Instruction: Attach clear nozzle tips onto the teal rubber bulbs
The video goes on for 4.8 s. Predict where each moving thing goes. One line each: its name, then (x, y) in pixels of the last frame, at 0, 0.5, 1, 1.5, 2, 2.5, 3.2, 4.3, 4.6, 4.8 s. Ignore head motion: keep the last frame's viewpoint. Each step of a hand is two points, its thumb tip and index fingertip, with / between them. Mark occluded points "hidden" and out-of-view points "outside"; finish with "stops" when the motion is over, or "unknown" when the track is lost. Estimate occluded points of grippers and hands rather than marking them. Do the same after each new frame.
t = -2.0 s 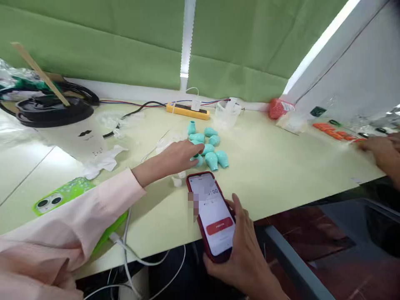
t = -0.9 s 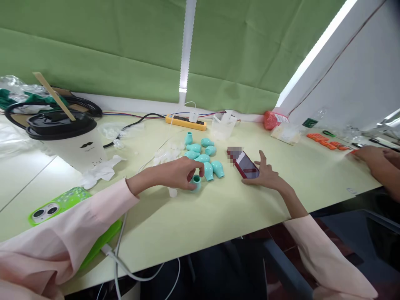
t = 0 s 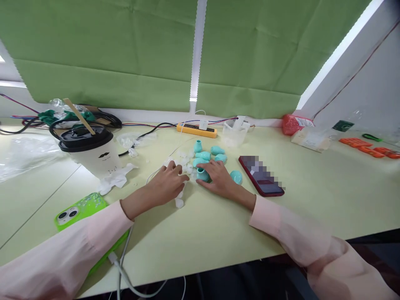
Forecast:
teal rubber bulb: (202, 174) (201, 176) (199, 179) (196, 181) stops
teal rubber bulb: (236, 177) (248, 186) (256, 195) stops
clear plastic nozzle connector: hidden hidden hidden (204, 170) (203, 185) (203, 200) (201, 204) (200, 199) stops
left hand: (185, 183)/(188, 181) (183, 172)/(186, 169) (186, 172)/(189, 170) (183, 170)/(188, 170) (188, 173)/(187, 176) (198, 199)/(201, 198) stops
right hand: (199, 180)/(198, 168) (193, 185)/(188, 173) (190, 184)/(189, 182) (207, 176)/(203, 164) (203, 193)/(203, 183) (203, 207)/(199, 194) (203, 211)/(206, 197) (202, 207)/(202, 192) stops

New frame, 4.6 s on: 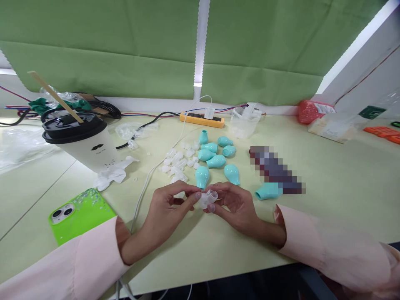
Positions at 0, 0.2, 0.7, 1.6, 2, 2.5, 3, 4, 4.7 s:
teal rubber bulb: (232, 173) (232, 173) (232, 173) (232, 173) (232, 173) (232, 173) (232, 173) (226, 190) (228, 196)
clear plastic nozzle connector: (209, 199) (209, 200) (208, 203) (208, 205) (207, 203) (209, 201) (206, 207) (192, 205) (206, 208)
left hand: (202, 195)/(204, 194) (203, 198)/(206, 196) (203, 196)/(206, 196) (200, 203)/(208, 201) (199, 210)/(214, 197) (205, 215)/(208, 185) (205, 216)/(210, 201) (192, 211)/(198, 203) (208, 214)/(200, 225)
right hand: (210, 210)/(209, 191) (210, 210)/(209, 190) (211, 212)/(211, 193) (208, 216)/(209, 196) (207, 213)/(209, 196) (207, 209)/(214, 194) (206, 217)/(214, 201) (225, 198)/(226, 167) (229, 191)/(222, 189)

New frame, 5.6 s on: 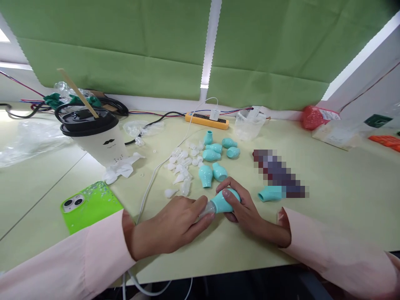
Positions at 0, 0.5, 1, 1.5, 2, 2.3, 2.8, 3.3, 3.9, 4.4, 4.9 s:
teal rubber bulb: (225, 201) (228, 202) (230, 204) (225, 199) (222, 209) (224, 197) (225, 197) (229, 207) (226, 210) stops
clear plastic nozzle connector: (208, 209) (208, 205) (207, 211) (207, 205) (204, 207) (209, 195) (208, 192) (208, 203) (205, 203) stops
translucent white nozzle tip: hidden hidden hidden hidden hidden hidden (182, 169) (192, 197) (193, 200) (196, 200) (195, 203)
left hand: (212, 217)/(202, 221) (215, 205)/(200, 221) (213, 203)/(199, 218) (214, 204)/(200, 221) (211, 206)/(194, 216) (179, 176)/(173, 179) (181, 172)/(179, 167) (189, 202)/(191, 197) (189, 205)/(192, 202) (192, 205)/(199, 198) (194, 210)/(201, 204)
right hand: (222, 188)/(222, 196) (229, 197)/(222, 192) (232, 207)/(226, 195) (223, 193)/(221, 193) (212, 221)/(207, 205) (212, 203)/(210, 193) (212, 201)/(211, 190) (214, 211)/(210, 198) (213, 212)/(209, 198) (212, 212)/(209, 199) (209, 214)/(207, 202)

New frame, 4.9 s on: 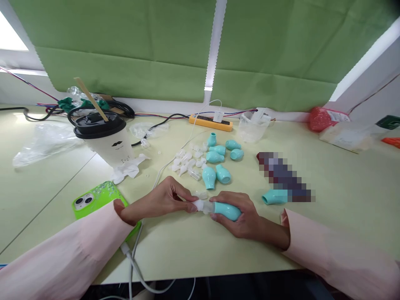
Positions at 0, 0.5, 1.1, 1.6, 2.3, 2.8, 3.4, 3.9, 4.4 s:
teal rubber bulb: (227, 212) (228, 207) (205, 159) (174, 143) stops
clear plastic nozzle connector: (208, 207) (210, 203) (200, 142) (174, 133) stops
translucent white nozzle tip: (199, 204) (201, 199) (196, 131) (173, 126) stops
clear plastic nozzle connector: (202, 194) (202, 194) (202, 194) (202, 194) (202, 194) (209, 205) (212, 206) stops
left hand: (198, 210)/(205, 205) (202, 206)/(204, 196) (205, 129)/(195, 143) (179, 129)/(174, 129) (194, 197)/(197, 188) (182, 176)/(185, 173) (188, 180)/(204, 169) (190, 175)/(194, 177) (185, 167)/(191, 164)
right hand: (213, 215)/(211, 203) (214, 210)/(215, 196) (223, 203)/(219, 182) (218, 205)/(215, 190) (208, 211)/(198, 197) (206, 207)/(203, 200) stops

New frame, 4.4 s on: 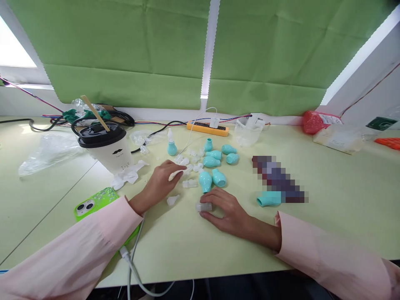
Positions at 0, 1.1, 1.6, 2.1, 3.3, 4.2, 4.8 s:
clear plastic nozzle connector: (204, 207) (205, 202) (204, 201) (205, 200) (205, 200) (205, 200) (201, 198)
left hand: (182, 172)/(187, 169) (197, 191)/(196, 191) (200, 197)/(204, 196) (200, 199)/(205, 202) (198, 201)/(203, 200) (202, 213)/(211, 201) (203, 205)/(206, 190)
right hand: (203, 212)/(200, 206) (206, 208)/(205, 197) (207, 208)/(205, 198) (208, 208)/(205, 195) (209, 207)/(205, 194) (209, 208)/(208, 196) (208, 206)/(206, 199)

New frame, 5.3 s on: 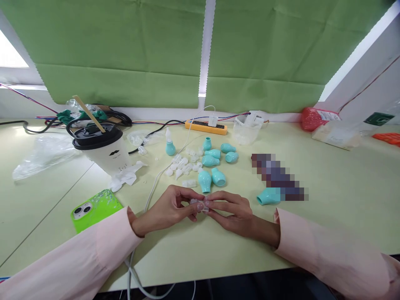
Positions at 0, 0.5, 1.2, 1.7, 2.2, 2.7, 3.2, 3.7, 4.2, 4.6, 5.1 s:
teal rubber bulb: (219, 177) (218, 177) (224, 191) (216, 209) (212, 211) (210, 210) (209, 212) (213, 214) (213, 218) (211, 212) (216, 197)
clear plastic nozzle connector: (200, 205) (193, 183) (190, 193) (194, 210) (194, 211) (194, 212) hidden hidden hidden (196, 213) (199, 195)
left hand: (207, 207)/(211, 203) (195, 186)/(199, 178) (200, 197)/(187, 206) (191, 196)/(187, 212) unknown
right hand: (209, 211)/(203, 208) (215, 187)/(211, 167) (226, 201)/(223, 187) (208, 218)/(207, 203) (204, 222)/(204, 207) (202, 224)/(201, 205) (200, 227)/(196, 207) (199, 228)/(200, 213) (198, 234)/(203, 216) (198, 226)/(202, 209) (205, 199)/(207, 192)

